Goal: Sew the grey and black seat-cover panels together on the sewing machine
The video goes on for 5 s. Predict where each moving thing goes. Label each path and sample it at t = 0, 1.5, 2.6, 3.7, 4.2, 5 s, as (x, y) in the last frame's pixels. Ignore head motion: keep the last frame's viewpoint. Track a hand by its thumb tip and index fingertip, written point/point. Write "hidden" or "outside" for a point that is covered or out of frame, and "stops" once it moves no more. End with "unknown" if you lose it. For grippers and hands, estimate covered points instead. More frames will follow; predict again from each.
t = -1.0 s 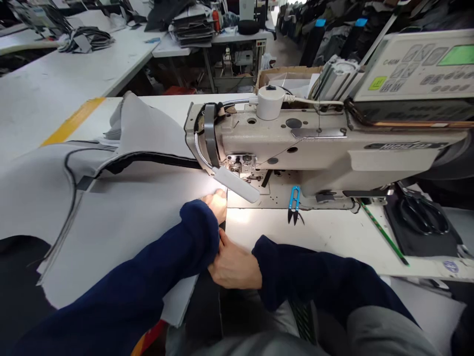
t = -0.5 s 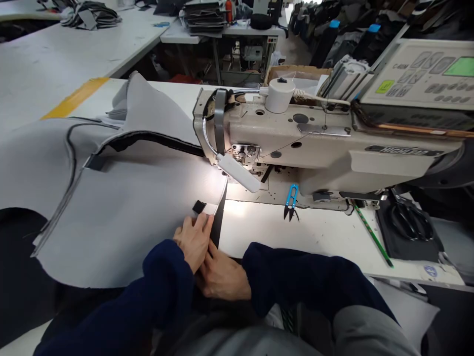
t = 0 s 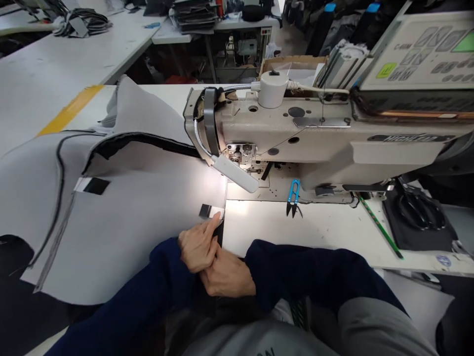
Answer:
grey seat cover with black trim: (130, 203) (129, 177) (132, 172) (132, 172) (133, 171) (143, 170)
left hand: (211, 235)/(218, 217) (222, 188)/(222, 183) (178, 241)/(188, 235) (203, 233)/(223, 219) (210, 225)/(223, 223) (212, 214)/(223, 213)
right hand: (204, 272)/(201, 265) (214, 217)/(213, 213) (208, 256)/(207, 228) (189, 270)/(200, 246) (199, 257)/(195, 242) (197, 256)/(205, 226)

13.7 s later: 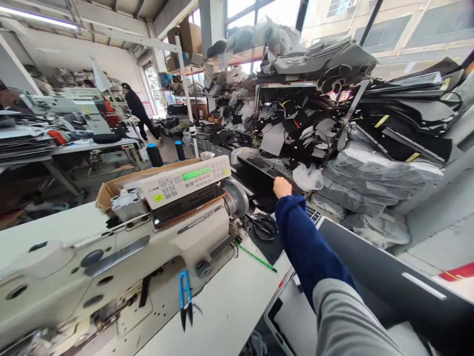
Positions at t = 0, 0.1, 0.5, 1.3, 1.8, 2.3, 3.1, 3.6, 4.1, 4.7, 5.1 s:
black fabric panel: (261, 180) (259, 153) hidden hidden hidden hidden hidden hidden hidden hidden hidden
right hand: (276, 183)/(277, 183) (279, 175)/(279, 176) outside/(124, 309) unknown

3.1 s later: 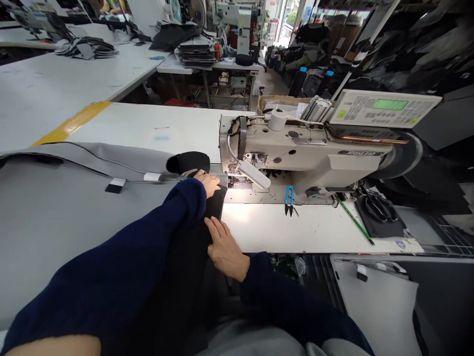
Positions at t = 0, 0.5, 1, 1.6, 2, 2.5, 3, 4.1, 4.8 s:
black fabric panel: (185, 272) (199, 260) (201, 253) (197, 264) (203, 264) (212, 261) (187, 276) (206, 266) (206, 266)
short black strap: hidden hidden hidden hidden hidden hidden hidden (261, 207) (239, 216)
left hand: (219, 187)/(214, 186) (225, 182)/(220, 180) (227, 182)/(223, 181) (226, 212)/(226, 196) (226, 211)/(227, 193) (235, 206)/(232, 197) (233, 207)/(229, 209) (253, 194)/(257, 198) (228, 219)/(234, 222)
right hand: (210, 249)/(210, 250) (221, 239)/(220, 239) (227, 240)/(227, 241) (218, 251)/(216, 246) (223, 246)/(219, 240) (264, 191)/(259, 189) (262, 183)/(265, 186) (271, 212)/(268, 214) (254, 213)/(249, 215)

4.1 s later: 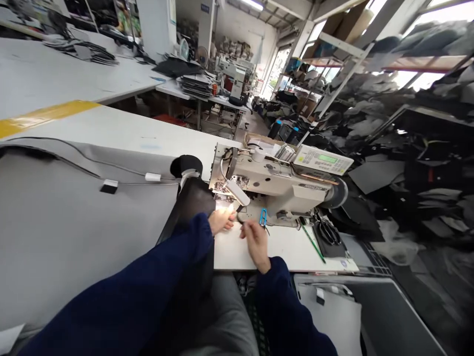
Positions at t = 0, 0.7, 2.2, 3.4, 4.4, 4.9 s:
grey seat cover with black trim: (70, 218) (70, 218) (70, 218) (70, 218) (49, 220) (63, 210)
black fabric panel: (189, 267) (189, 267) (192, 269) (193, 262) (194, 250) (195, 224)
short black strap: (239, 221) (219, 228) (192, 216) hidden hidden hidden
left hand: (234, 210)/(237, 213) (208, 231)/(213, 234) (188, 214)/(186, 217) (208, 202)/(210, 191) (205, 248)/(209, 228) (208, 225)/(209, 221)
right hand: (248, 225)/(246, 227) (233, 226)/(228, 228) (216, 273)/(211, 271) (209, 273)/(210, 274) (202, 283)/(201, 283) (202, 259)/(201, 256)

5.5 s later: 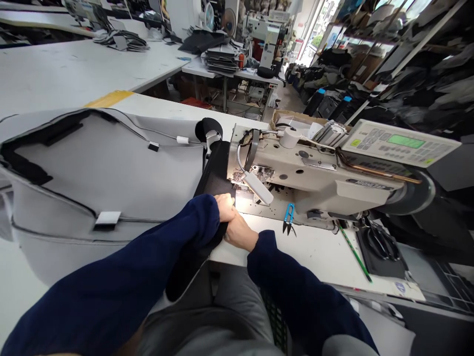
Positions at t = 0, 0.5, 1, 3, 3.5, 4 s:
grey seat cover with black trim: (111, 178) (119, 182) (125, 168) (145, 144) (146, 143) (143, 149)
black fabric panel: (211, 193) (212, 200) (210, 193) (217, 163) stops
left hand: (230, 209)/(230, 207) (197, 230)/(210, 217) (200, 228)/(216, 219) (226, 199)/(228, 202) (225, 205)/(232, 202) (226, 225)/(232, 225)
right hand: (220, 232)/(220, 229) (224, 238)/(214, 231) (210, 240)/(205, 235) (218, 217)/(218, 208) (249, 208)/(247, 206) (259, 206)/(257, 208)

